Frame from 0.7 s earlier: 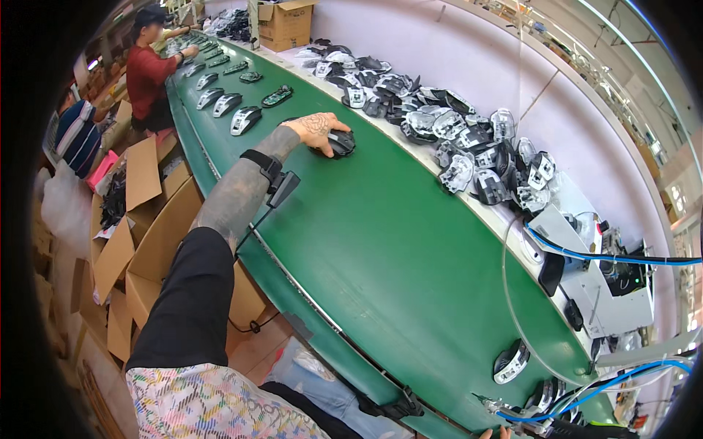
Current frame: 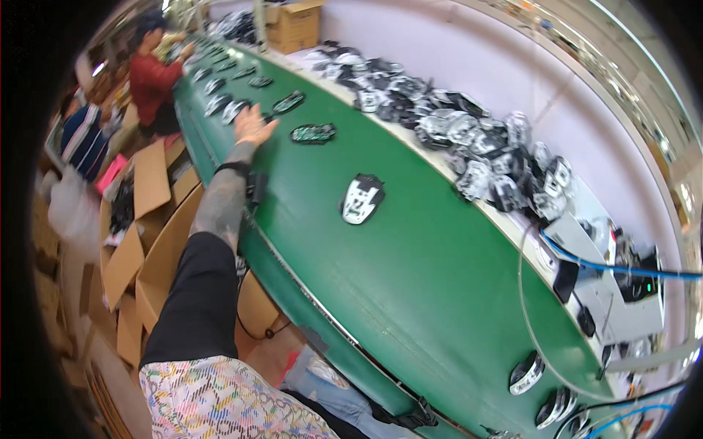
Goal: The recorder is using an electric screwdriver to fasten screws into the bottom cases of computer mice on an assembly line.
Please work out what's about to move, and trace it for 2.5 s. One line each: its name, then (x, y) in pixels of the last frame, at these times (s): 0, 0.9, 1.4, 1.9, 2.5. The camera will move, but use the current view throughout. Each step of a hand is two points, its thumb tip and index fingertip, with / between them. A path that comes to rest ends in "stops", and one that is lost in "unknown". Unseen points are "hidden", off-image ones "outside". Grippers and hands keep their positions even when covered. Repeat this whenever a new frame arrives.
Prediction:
black mouse bottom case: (313, 134) (313, 136) (365, 183) (457, 290) (465, 323)
black and silver mouse top cover: (259, 119) (314, 131) (375, 206) (481, 343) hidden
black electric screwdriver: hidden outside (575, 421) (614, 373) (607, 396)
left hand: (273, 122)/(256, 103) (309, 147)/(322, 122) (380, 199)/(378, 171) (483, 306)/(497, 300) (477, 322)/(494, 311)
right hand: outside outside outside (613, 400)/(619, 380) outside/(638, 383)

